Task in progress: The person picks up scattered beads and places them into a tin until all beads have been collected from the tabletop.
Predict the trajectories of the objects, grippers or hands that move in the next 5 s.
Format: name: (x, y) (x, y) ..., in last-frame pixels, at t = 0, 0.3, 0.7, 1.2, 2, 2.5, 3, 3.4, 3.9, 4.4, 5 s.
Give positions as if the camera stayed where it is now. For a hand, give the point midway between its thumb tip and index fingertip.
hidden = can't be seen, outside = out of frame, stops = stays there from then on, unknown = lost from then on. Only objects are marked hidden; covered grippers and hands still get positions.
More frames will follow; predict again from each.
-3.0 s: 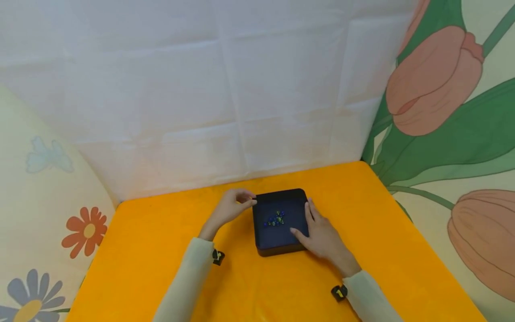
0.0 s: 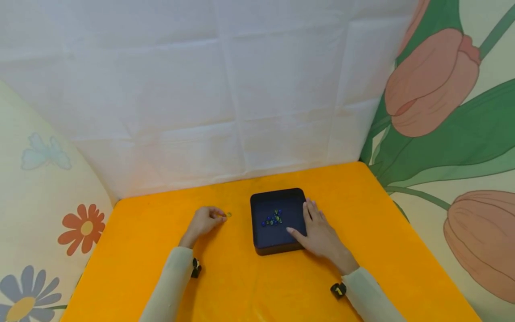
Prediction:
dark green glass bead: (224, 216) (224, 216) (223, 216) (223, 215) (230, 208) (240, 203) (251, 199) (261, 195) (270, 191) (283, 188) (290, 189)
left hand: (216, 217) (216, 218) (216, 218) (215, 217) (223, 210) (233, 205) (245, 200) (254, 198) (264, 194) (275, 190) (283, 190)

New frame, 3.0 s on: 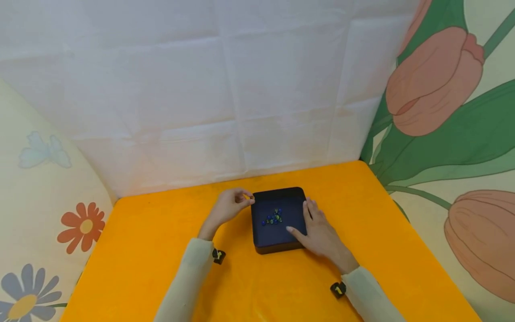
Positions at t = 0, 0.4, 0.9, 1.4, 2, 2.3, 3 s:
dark green glass bead: (252, 199) (262, 194) (271, 190) (283, 187) (291, 188) stops
left hand: (245, 199) (255, 197) (264, 193) (276, 189) (284, 189) stops

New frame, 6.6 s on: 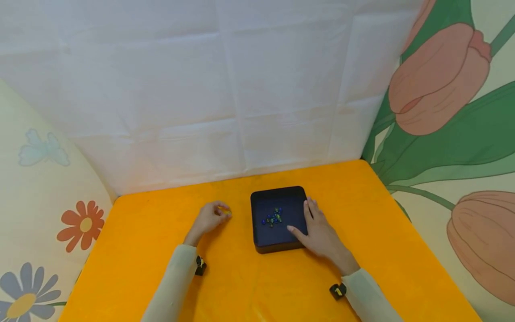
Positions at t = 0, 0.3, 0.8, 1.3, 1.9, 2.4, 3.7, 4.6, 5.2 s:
light green glass bead: hidden hidden (229, 213) (229, 212) (230, 212) (229, 212) (238, 203) (261, 189) (272, 187)
left hand: (221, 212) (221, 213) (221, 214) (221, 214) (222, 214) (221, 214) (231, 204) (254, 191) (264, 189)

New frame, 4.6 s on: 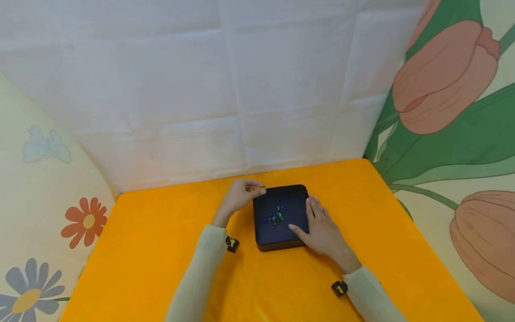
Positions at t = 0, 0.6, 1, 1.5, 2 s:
light green glass bead: (263, 188) (274, 186) (278, 184) (283, 182) (288, 183)
left hand: (256, 189) (267, 187) (270, 185) (276, 183) (281, 184)

